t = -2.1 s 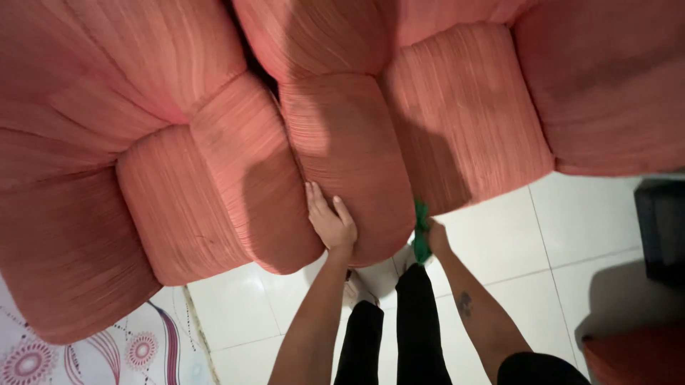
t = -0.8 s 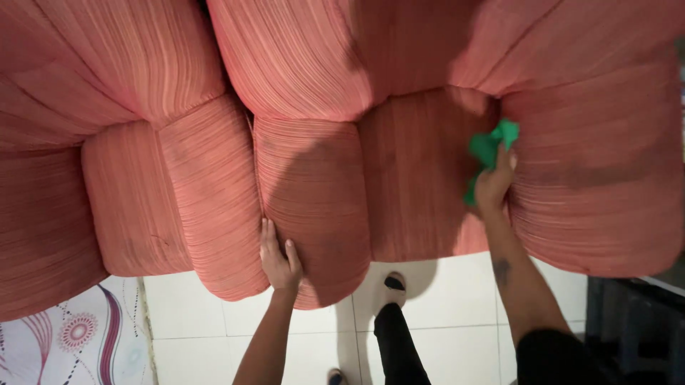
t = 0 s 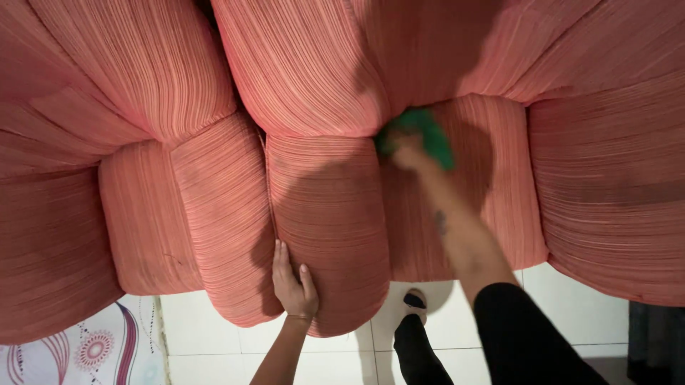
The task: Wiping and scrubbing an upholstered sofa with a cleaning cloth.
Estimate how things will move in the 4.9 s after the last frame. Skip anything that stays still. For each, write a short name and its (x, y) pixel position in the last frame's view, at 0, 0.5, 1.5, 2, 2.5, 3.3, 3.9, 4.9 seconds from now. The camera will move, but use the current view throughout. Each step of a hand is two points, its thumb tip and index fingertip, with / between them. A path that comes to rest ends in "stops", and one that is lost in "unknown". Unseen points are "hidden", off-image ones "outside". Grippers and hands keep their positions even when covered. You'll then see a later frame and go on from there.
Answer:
green cleaning cloth: (420, 133) (413, 222) (364, 329) (274, 293) (272, 266) (274, 282) (203, 62) outside
left hand: (302, 264)/(281, 244) (296, 268)/(275, 248) outside outside (131, 374)/(133, 363) outside outside (50, 206)/(18, 205)
right hand: (399, 150)/(391, 138) (389, 242)/(388, 235) (365, 322)/(362, 319) (253, 297)/(264, 278) (250, 274)/(242, 247) (261, 280)/(278, 259) (201, 45)/(231, 32) outside

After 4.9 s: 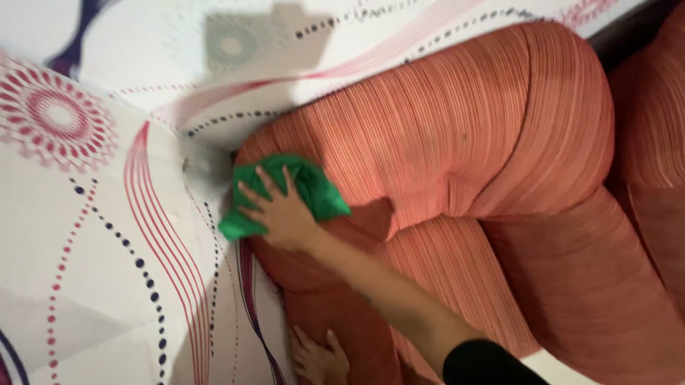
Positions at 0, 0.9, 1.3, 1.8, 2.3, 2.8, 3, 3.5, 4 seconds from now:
green cleaning cloth: (283, 195) (309, 254) (406, 100) (565, 99) (655, 191) (658, 316) outside (584, 181) (399, 166)
right hand: (264, 230)/(241, 207) (303, 285)/(291, 281) (390, 123)/(368, 106) (592, 112)/(577, 87) (654, 209)/(655, 191) (655, 334)/(655, 310) outside (585, 202)/(599, 172) (378, 184)/(355, 165)

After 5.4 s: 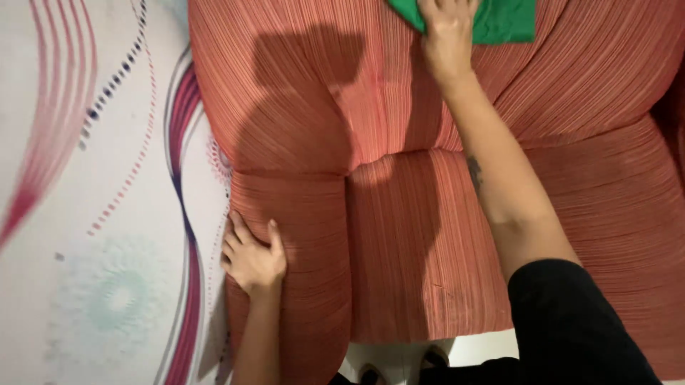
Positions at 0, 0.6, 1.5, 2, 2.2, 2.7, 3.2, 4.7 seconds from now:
green cleaning cloth: hidden (391, 56) (366, 98) (373, 204) (397, 239) (398, 75) (356, 82) (360, 119)
left hand: (272, 224)/(230, 214) (272, 191)/(227, 194) (286, 180)/(231, 160) (283, 176)/(235, 151) (282, 176)/(236, 151) (287, 172)/(241, 145) (287, 177)/(243, 151) (290, 182)/(251, 148)

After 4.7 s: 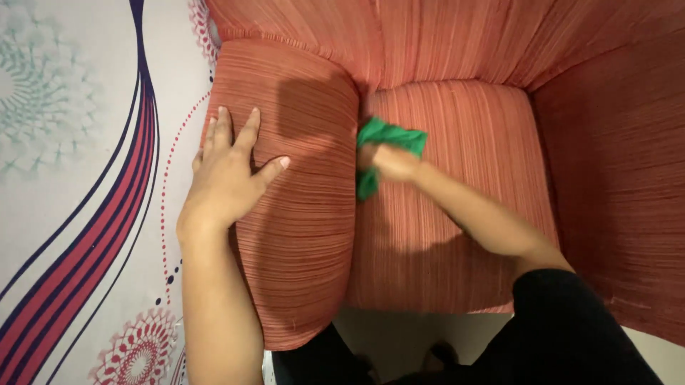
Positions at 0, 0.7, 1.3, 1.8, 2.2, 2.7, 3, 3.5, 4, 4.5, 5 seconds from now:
green cleaning cloth: (385, 147) (430, 90) (494, 138) (505, 168) (515, 203) (516, 245) (520, 315) (495, 109) (398, 141) (420, 250) (521, 256)
left hand: (288, 164)/(253, 110) (306, 165)/(268, 112) (294, 175)/(270, 119) (289, 175)/(271, 123) (293, 177)/(267, 125) (418, 225)/(397, 188) (415, 223)/(396, 186) (407, 224)/(383, 189) (403, 236)/(380, 198) (411, 223)/(392, 187) (395, 215)/(383, 172)
right hand: (379, 165)/(364, 163) (428, 88)/(420, 82) (500, 132)/(494, 127) (515, 166)/(510, 160) (520, 203)/(522, 199) (517, 256)/(529, 236) (514, 328)/(524, 301) (505, 121)/(508, 103) (364, 162)/(362, 143) (377, 290)/(367, 262) (540, 256)/(527, 234)

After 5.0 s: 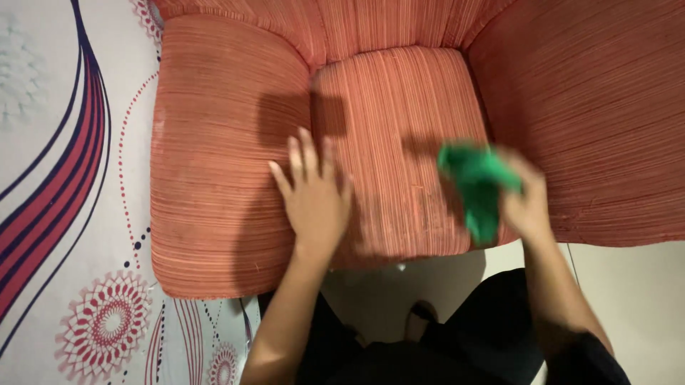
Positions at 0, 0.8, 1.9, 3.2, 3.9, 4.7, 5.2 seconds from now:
green cleaning cloth: (477, 184) (367, 124) (363, 64) (418, 221) (389, 65) (398, 232) (379, 117)
left hand: (353, 176)/(329, 137) (333, 172)/(309, 144) (351, 175)/(325, 152) (375, 206)/(337, 158) (377, 210)/(332, 167) (371, 218)/(345, 172) (374, 211)/(348, 175)
right hand: (495, 180)/(480, 162) (365, 147)/(334, 133) (341, 62)/(339, 47) (422, 238)/(394, 223) (355, 73)/(355, 52) (383, 259)/(369, 244) (371, 129)/(361, 119)

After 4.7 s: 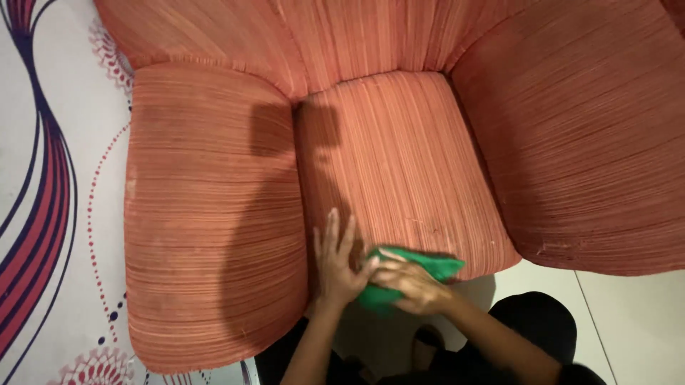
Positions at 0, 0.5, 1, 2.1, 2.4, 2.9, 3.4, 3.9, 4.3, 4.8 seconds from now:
green cleaning cloth: (407, 273) (383, 159) (411, 108) (518, 309) (487, 283) (500, 276) (511, 237) (513, 237) (485, 136) (450, 95)
left hand: (380, 262)/(353, 216) (382, 252)/(356, 217) (376, 256)/(357, 221) (389, 251)/(369, 215) (392, 257)/(374, 221) (370, 251)/(348, 224) (378, 252)/(359, 221) (373, 241)/(352, 213) (368, 242)/(345, 216) (360, 241)/(334, 220)
right hand: (393, 301)/(378, 285) (376, 171)/(366, 162) (423, 100)/(422, 97) (515, 328)/(530, 297) (462, 282)/(477, 256) (494, 290)/(500, 274) (502, 235)/(519, 210) (505, 242)/(535, 215) (471, 117)/(498, 101) (445, 75)/(446, 72)

